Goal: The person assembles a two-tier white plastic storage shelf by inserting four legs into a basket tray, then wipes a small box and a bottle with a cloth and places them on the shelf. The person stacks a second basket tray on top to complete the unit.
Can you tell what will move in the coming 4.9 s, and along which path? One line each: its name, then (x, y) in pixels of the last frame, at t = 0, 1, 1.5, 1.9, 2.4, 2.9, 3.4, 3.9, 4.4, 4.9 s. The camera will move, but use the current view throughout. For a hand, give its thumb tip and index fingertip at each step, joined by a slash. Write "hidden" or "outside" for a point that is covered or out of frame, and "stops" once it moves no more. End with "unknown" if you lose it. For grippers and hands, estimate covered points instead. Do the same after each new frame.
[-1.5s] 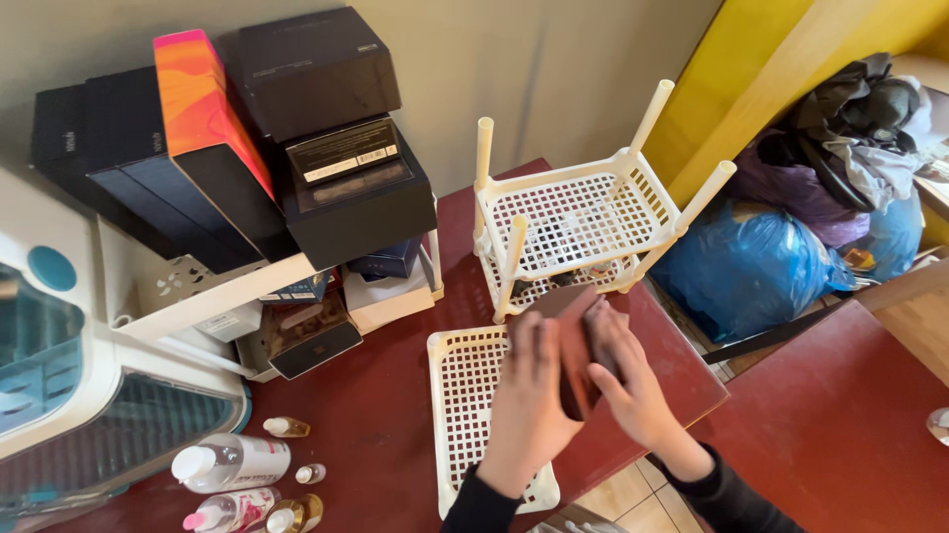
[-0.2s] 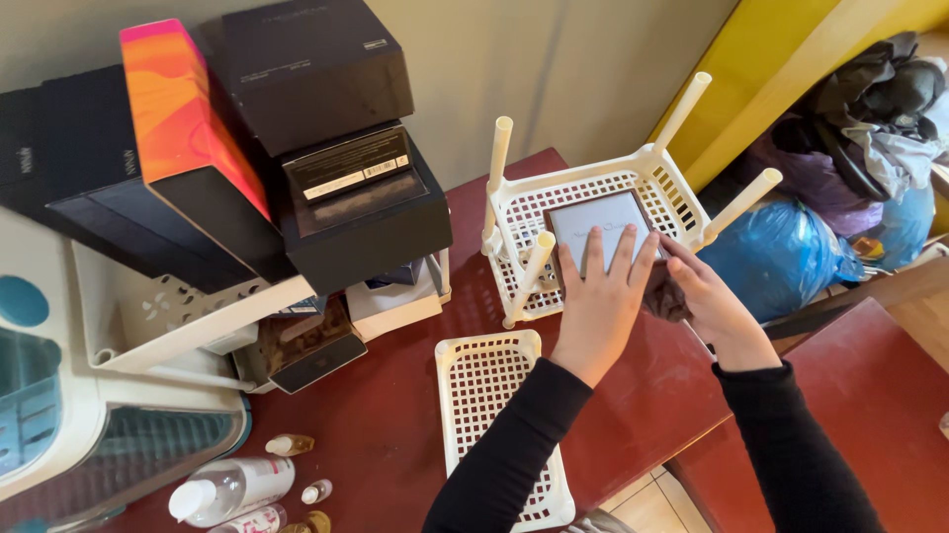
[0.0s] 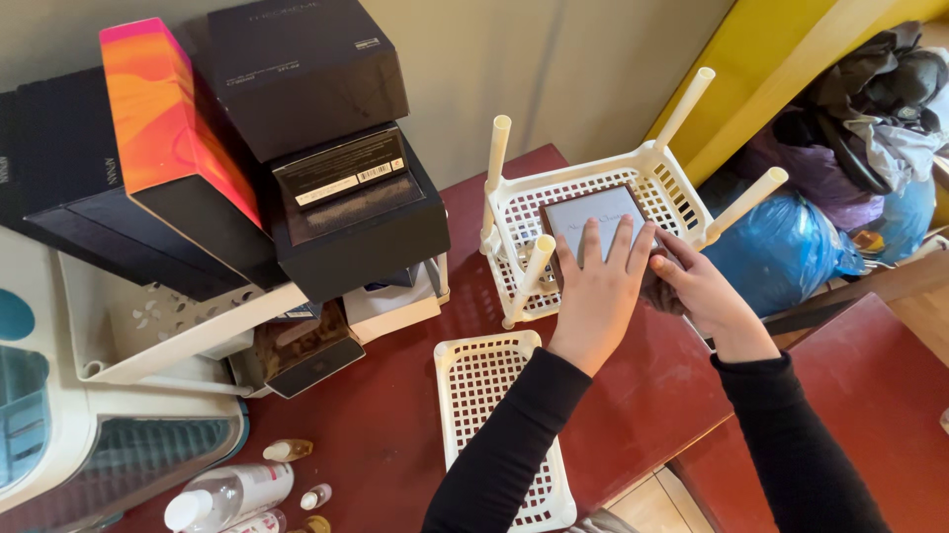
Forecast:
brown box with white lid: (596, 234) (582, 220) (572, 223) stops
gray-brown cloth: (661, 289) (646, 276) (647, 301) (564, 400) (467, 443) (413, 466) (400, 459) (429, 450) (478, 418) (539, 405)
small dropper bottle with pink label: (316, 496) (316, 496) (316, 496) (316, 496) (316, 496) (326, 488) (338, 478) (354, 465) (448, 415) hidden
left hand: (625, 277)/(647, 218) (613, 265)/(633, 222) (630, 357)/(619, 295) (563, 433)/(538, 399) (447, 491)/(432, 456) (331, 483)/(324, 472) (336, 479)/(335, 469) (370, 470)/(346, 425) (468, 459)/(441, 381) (548, 443)/(528, 357)
right hand: (651, 253)/(638, 231) (642, 255)/(639, 240) (661, 305)/(656, 262) (592, 389)/(546, 365) (482, 451)/(463, 412) (412, 482)/(412, 444) (392, 474)/(397, 430) (416, 462)/(418, 421) (497, 434)/(484, 396) (556, 418)/(542, 388)

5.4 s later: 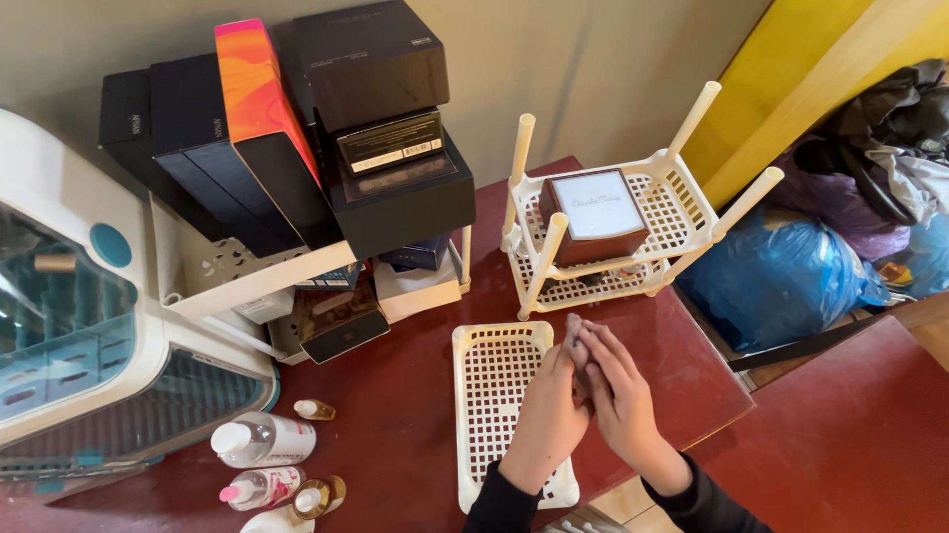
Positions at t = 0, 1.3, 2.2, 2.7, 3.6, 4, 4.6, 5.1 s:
gray-brown cloth: (581, 363) (592, 346) (589, 346) (598, 342) (607, 329) (604, 330) (599, 321) (607, 336)
small dropper bottle with pink label: hidden (580, 345) (581, 339) (582, 336) (598, 343) (598, 345) (603, 359) (593, 335)
left hand: (591, 392)/(583, 345) (589, 378)/(563, 308) (583, 372)/(569, 298) (586, 371)/(579, 313) (599, 376)/(590, 318) (601, 379)/(595, 320) (603, 386)/(600, 334) (593, 368)/(585, 309)
right hand: (595, 366)/(589, 334) (594, 332)/(581, 315) (590, 342)/(585, 311) (612, 333)/(591, 312) (620, 322)/(602, 310) (615, 320)/(597, 309) (611, 306)/(593, 297) (608, 315)/(586, 310)

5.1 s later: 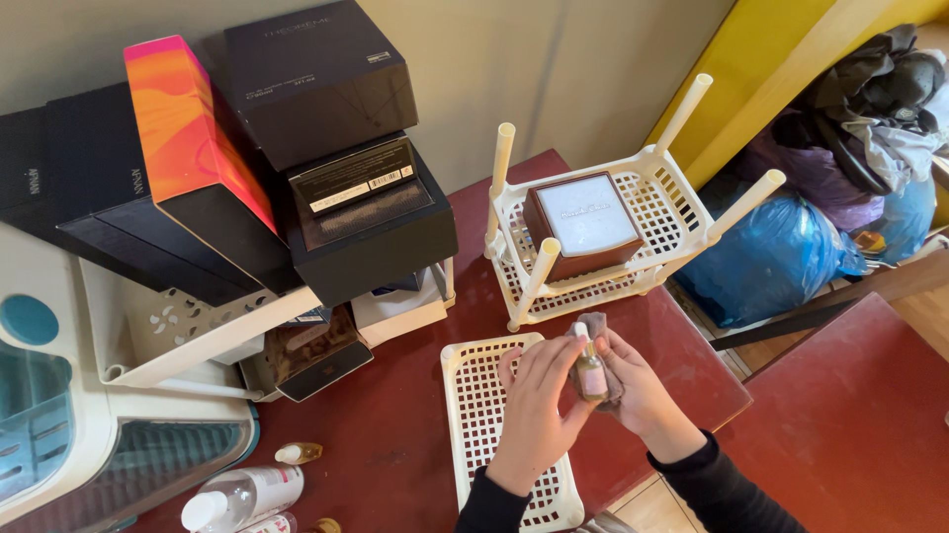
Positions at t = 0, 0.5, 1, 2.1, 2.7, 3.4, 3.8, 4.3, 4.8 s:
gray-brown cloth: (602, 355) (603, 351) (593, 354) (586, 359) (590, 335) (621, 375) (616, 391) (602, 391) (600, 364)
small dropper bottle with pink label: (590, 369) (596, 370) (585, 370) (575, 368) (602, 382) (610, 381) (598, 378) (584, 381) (580, 356)
left hand: (591, 400)/(580, 340) (602, 406)/(586, 346) (594, 405)/(580, 340) (591, 408)/(573, 348) (609, 413)/(594, 353) (629, 421)/(601, 345) (608, 418)/(591, 350) (602, 417)/(575, 350) (596, 393)/(573, 329)
right hand: (602, 333)/(577, 326) (609, 333)/(584, 317) (596, 341)/(578, 327) (580, 352)/(565, 333) (609, 328)/(580, 321) (637, 373)/(616, 332) (618, 395)/(604, 354) (597, 386)/(581, 348) (600, 361)/(589, 327)

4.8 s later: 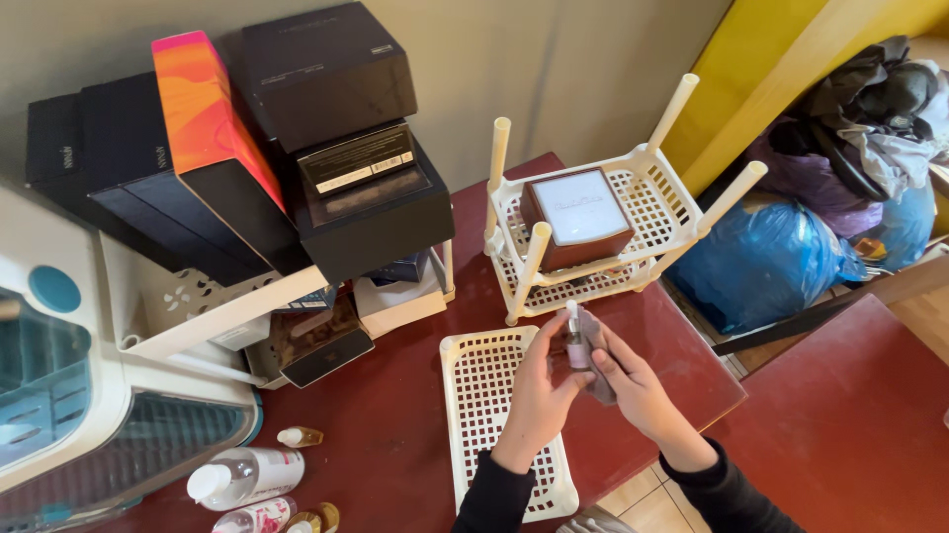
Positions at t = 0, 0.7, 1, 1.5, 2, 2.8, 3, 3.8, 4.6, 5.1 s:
gray-brown cloth: (596, 355) (575, 300) (580, 324) (560, 317) (555, 299) (569, 314) (570, 285) (595, 337) (658, 216) (640, 209)
small dropper bottle with pink label: (575, 341) (579, 337) (571, 322) (557, 322) (562, 329) (560, 315) (571, 323) (578, 301) (659, 203) (637, 194)
left hand: (590, 377)/(569, 315) (593, 373)/(576, 310) (579, 362)/(568, 299) (567, 361)/(558, 303) (571, 365)/(564, 310) (568, 341)/(556, 300) (579, 349)/(570, 308) (590, 324)/(574, 282) (607, 278)/(602, 224) (592, 277)/(607, 229)
right hand: (596, 351)/(587, 320) (598, 318)/(593, 288) (591, 336)/(586, 304) (579, 332)/(579, 300) (581, 320)/(580, 289) (583, 330)/(581, 303) (595, 308)/(589, 284) (601, 333)/(586, 323) (647, 209)/(648, 210) (634, 209)/(636, 204)

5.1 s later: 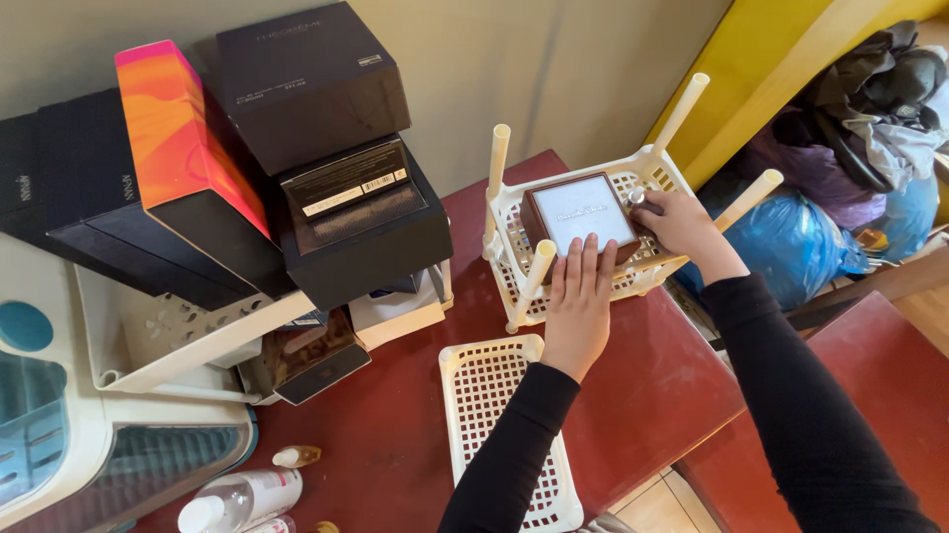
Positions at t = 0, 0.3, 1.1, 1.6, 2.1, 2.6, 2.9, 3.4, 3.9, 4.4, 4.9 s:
gray-brown cloth: (647, 225) (654, 224) (661, 283) (667, 319) (582, 391) (575, 413) (586, 405) stops
small dropper bottle with pink label: (641, 201) (644, 204) (637, 241) (637, 241) (637, 241) (637, 241) (637, 241) (637, 241) hidden hidden hidden
white plastic basket tray: (507, 434) (507, 434) (507, 434) (507, 434) (506, 443) (484, 471) (493, 476) (598, 435) (677, 304) (667, 172) (647, 173)
white plastic shelf with four legs: (593, 231) (593, 231) (598, 240) (602, 259) (598, 271) stops
left hand: (594, 290)/(609, 241) (602, 298)/(611, 250) (535, 293)/(509, 278) (530, 319)/(503, 294) (456, 395)/(424, 365) (437, 414)/(427, 372) (467, 397)/(467, 352) (518, 431)/(510, 387) (554, 427)/(528, 335) (520, 231)/(504, 181) (502, 236)/(494, 198)
right hand: (637, 214)/(638, 208) (649, 216)/(654, 192) (666, 274)/(663, 263) (672, 309)/(669, 294) (574, 390)/(571, 373) (560, 390)/(559, 353) (604, 417)/(569, 374) (723, 397)/(692, 365) (868, 340)/(822, 285) (845, 182)/(800, 164) (796, 175)/(775, 154)

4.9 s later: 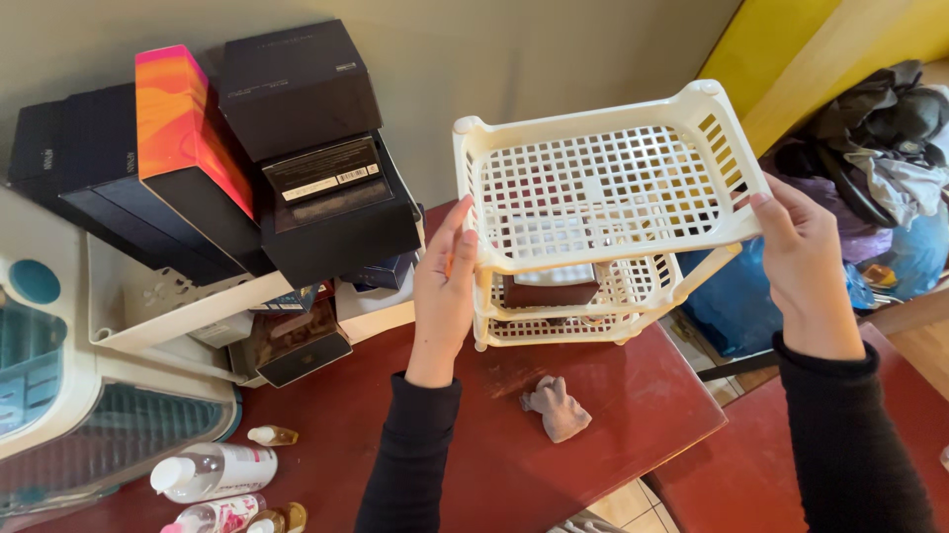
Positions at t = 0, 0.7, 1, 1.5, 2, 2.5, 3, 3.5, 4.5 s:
white plastic basket tray: (608, 185) (611, 188) (604, 191) (611, 194) (607, 196) (606, 204) stops
left hand: (470, 234)/(469, 201) (483, 236)/(480, 204) (558, 259)/(545, 235) (562, 258)/(547, 259) (530, 273)/(447, 228) (495, 271)/(446, 215) (499, 269)/(472, 221) (500, 272)/(473, 224) (481, 263)/(484, 246)
right hand: (758, 197)/(742, 178) (761, 208)/(732, 194) (764, 233)/(740, 233) (757, 242)/(743, 231) (713, 279)/(703, 258) (709, 304)/(697, 283) (703, 170)/(707, 150) (711, 168)/(708, 159) (732, 132)/(714, 151)

